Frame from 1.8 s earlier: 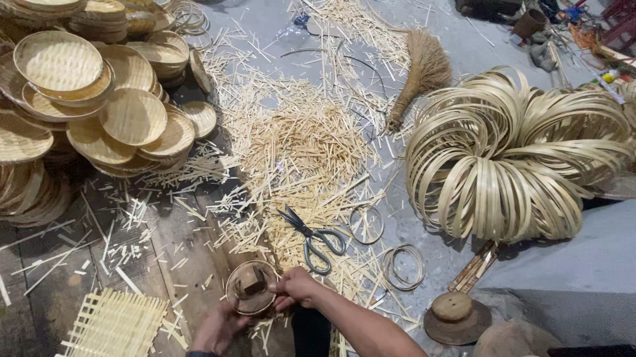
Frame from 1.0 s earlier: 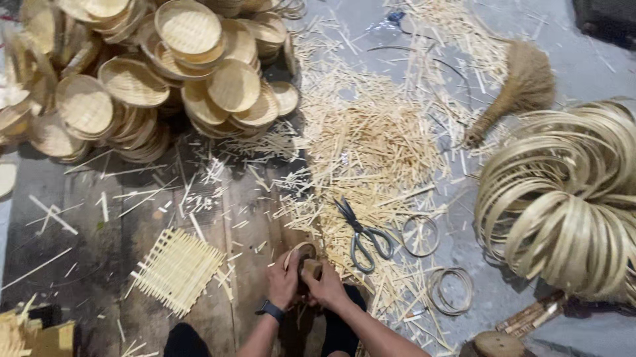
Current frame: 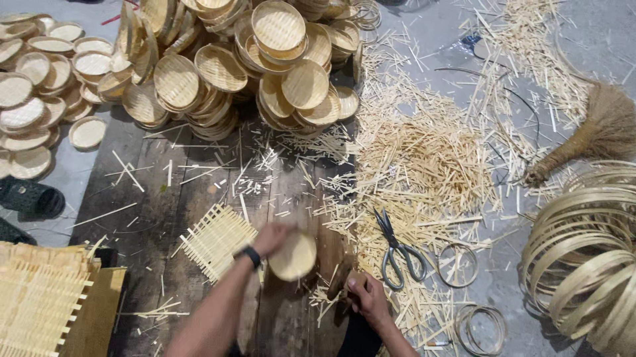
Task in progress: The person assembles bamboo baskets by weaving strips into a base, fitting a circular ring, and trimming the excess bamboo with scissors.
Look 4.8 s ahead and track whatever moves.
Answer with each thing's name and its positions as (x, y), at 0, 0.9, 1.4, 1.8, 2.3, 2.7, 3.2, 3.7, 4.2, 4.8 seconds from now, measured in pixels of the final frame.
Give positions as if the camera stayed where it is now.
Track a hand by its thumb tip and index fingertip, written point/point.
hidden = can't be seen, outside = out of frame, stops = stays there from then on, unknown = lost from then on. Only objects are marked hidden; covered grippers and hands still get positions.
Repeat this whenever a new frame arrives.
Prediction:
round wooden mold with handle: (340, 282) (322, 271) (330, 265) hidden hidden hidden hidden hidden hidden hidden
woven bamboo mat: (221, 243) (221, 243) (229, 235) (316, 250) (322, 270) (318, 267) (314, 264) (312, 263) (312, 263) (336, 255)
left hand: (295, 223)/(301, 228) (305, 265)/(297, 255) (247, 255)/(240, 245) (301, 297)/(304, 279) (297, 270)/(288, 265) (295, 270)/(288, 265) (287, 263)/(285, 262) (292, 270)/(287, 262) (292, 270)/(286, 265) (303, 245)/(289, 228)
right hand: (352, 281)/(351, 287) (338, 269)/(336, 267) (348, 268)/(345, 272) (354, 258)/(351, 262) (345, 274)/(353, 273) (339, 272)/(348, 271) (335, 272)/(343, 271) (332, 273)/(340, 274) (332, 275)/(339, 274) (435, 268)/(436, 265)

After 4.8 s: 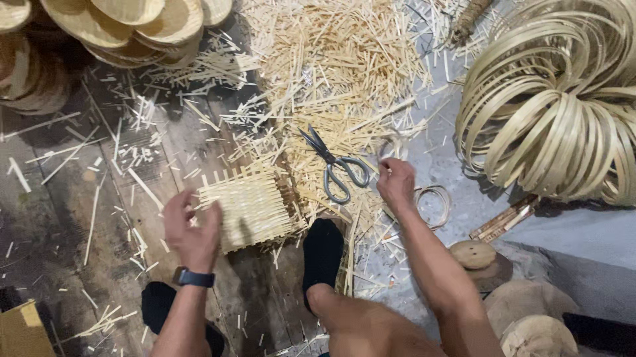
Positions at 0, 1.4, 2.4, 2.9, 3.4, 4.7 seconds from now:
thin bamboo ring: (392, 151) (296, 247) (254, 212) (245, 190) (259, 168) (256, 192)
left hand: (216, 201)/(190, 187) (248, 189)/(265, 216) (212, 188)/(213, 208) (200, 177)/(209, 195) (199, 169)/(207, 161) (209, 173)/(209, 184)
right hand: (378, 167)/(379, 163) (267, 223)/(269, 213) (251, 180)/(283, 200) (265, 173)/(265, 186) (281, 154)/(277, 145) (268, 170)/(269, 183)

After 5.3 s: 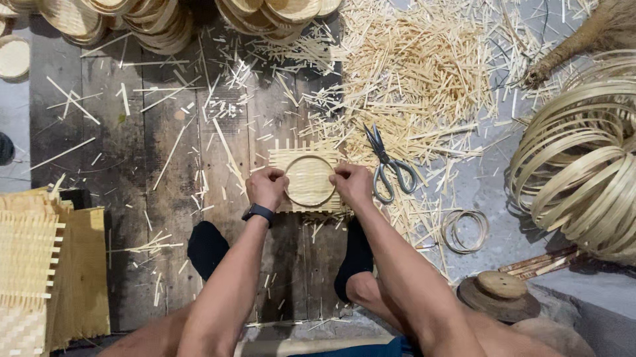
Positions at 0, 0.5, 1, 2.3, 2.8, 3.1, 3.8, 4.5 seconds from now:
woven bamboo mat: (309, 178) (309, 178) (309, 178) (309, 178) (327, 182) (333, 182) (327, 183) (333, 166)
thin bamboo ring: (309, 180) (308, 182) (315, 185) (320, 185) (326, 186) (331, 184) (325, 182) hidden
left hand: (284, 178)/(280, 174) (284, 179)/(279, 175) (289, 179)/(285, 174) (296, 179)/(290, 173) (313, 167)/(312, 155) (331, 161)/(330, 155) (324, 157)/(321, 158) (321, 164)/(317, 159)
right hand: (333, 177)/(336, 171) (331, 179)/(336, 172) (337, 183)/(342, 180) (351, 180)/(350, 178) (333, 186)/(335, 201) (322, 200)/(317, 212) (344, 167)/(349, 173) (457, 163)/(471, 161)

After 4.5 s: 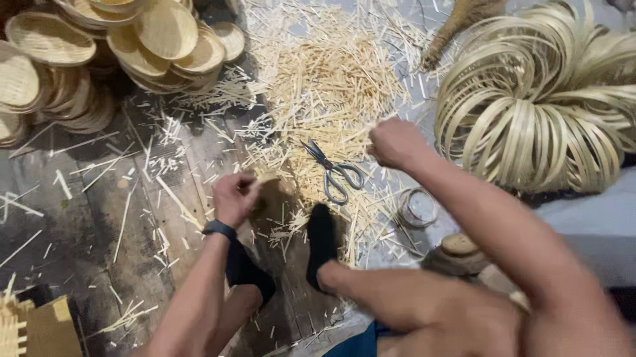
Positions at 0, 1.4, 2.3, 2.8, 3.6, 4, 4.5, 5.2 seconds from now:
round wooden mold with handle: (270, 200) (256, 195) (277, 202) (274, 201) (279, 202) (276, 197) (270, 196) (275, 198)
woven bamboo mat: (266, 188) (255, 194) (274, 196) (273, 193) (277, 196) (277, 193) (271, 192) (274, 197)
dark metal scissors: (333, 171) (347, 181) (313, 198) (317, 194) (317, 195) (316, 191) (320, 191) (313, 191)
left hand: (256, 190)/(251, 187) (256, 206)/(247, 186) (279, 209)/(271, 186) (281, 207)/(276, 187) (271, 212)/(276, 189) (281, 201)/(280, 184) (281, 209)/(272, 186) (276, 210)/(273, 185)
right hand: (370, 153)/(382, 147) (348, 188)/(353, 185) (328, 202)/(335, 186) (332, 200)/(336, 186) (331, 199)/(333, 185) (332, 196)/(334, 179) (332, 196)/(336, 183) (330, 197)/(335, 187)

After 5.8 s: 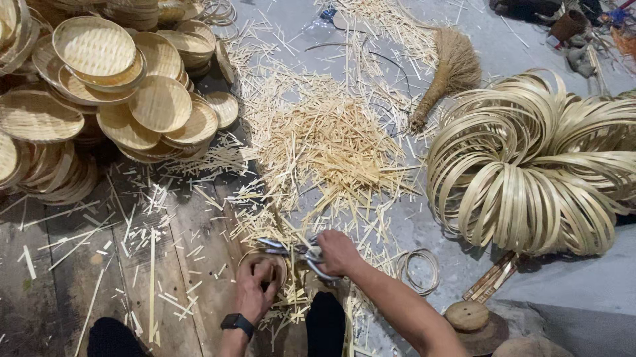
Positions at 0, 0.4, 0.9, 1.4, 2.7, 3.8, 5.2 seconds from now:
round wooden mold with handle: (262, 272) (261, 277) (270, 292) (260, 288) (265, 288) (268, 306) (246, 281)
woven bamboo mat: (261, 270) (261, 273) (268, 283) (260, 289) (260, 279) hidden hidden
dark metal scissors: (301, 253) (314, 248) stops
left hand: (270, 283)/(272, 259) (258, 280)/(250, 266) (253, 276)/(254, 271) (241, 298)/(245, 296) (248, 274)/(250, 273) (165, 237)/(150, 219) outside
right hand: (317, 262)/(325, 249) (327, 260)/(329, 248) (285, 279)/(286, 277) (278, 285)/(281, 291) (257, 300)/(266, 294) (269, 304)/(282, 317) (270, 287)/(271, 300)

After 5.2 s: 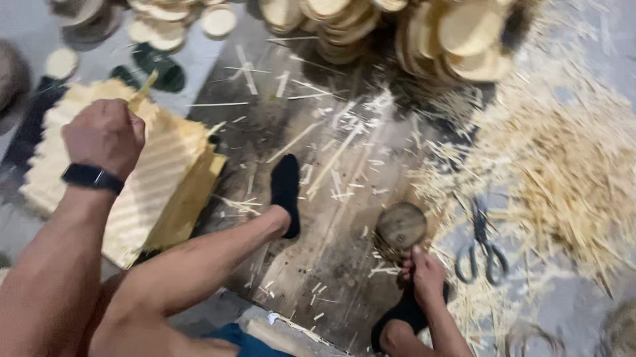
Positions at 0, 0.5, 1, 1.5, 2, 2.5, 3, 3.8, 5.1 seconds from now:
woven bamboo mat: (142, 92) (383, 231) (384, 240) (391, 238) (401, 238) stops
thin bamboo ring: (537, 342) (537, 342) (537, 342) (537, 342) (537, 342) outside (530, 279) (455, 292) (448, 248)
left hand: (137, 115)/(129, 123) (377, 277)/(387, 261) (364, 233)/(358, 226) (364, 232)/(361, 221) (369, 231)/(359, 218) (363, 215)/(344, 195) (456, 234)/(453, 232) (415, 219)/(408, 253) (395, 221)/(395, 216)
right hand: (417, 249)/(406, 257) (414, 253)/(413, 254) (405, 258)/(409, 260) (408, 255)/(412, 252) (421, 262)/(426, 257) (527, 347)/(529, 354) (518, 280)/(498, 281) (419, 255)/(421, 245) (453, 257)/(451, 256)

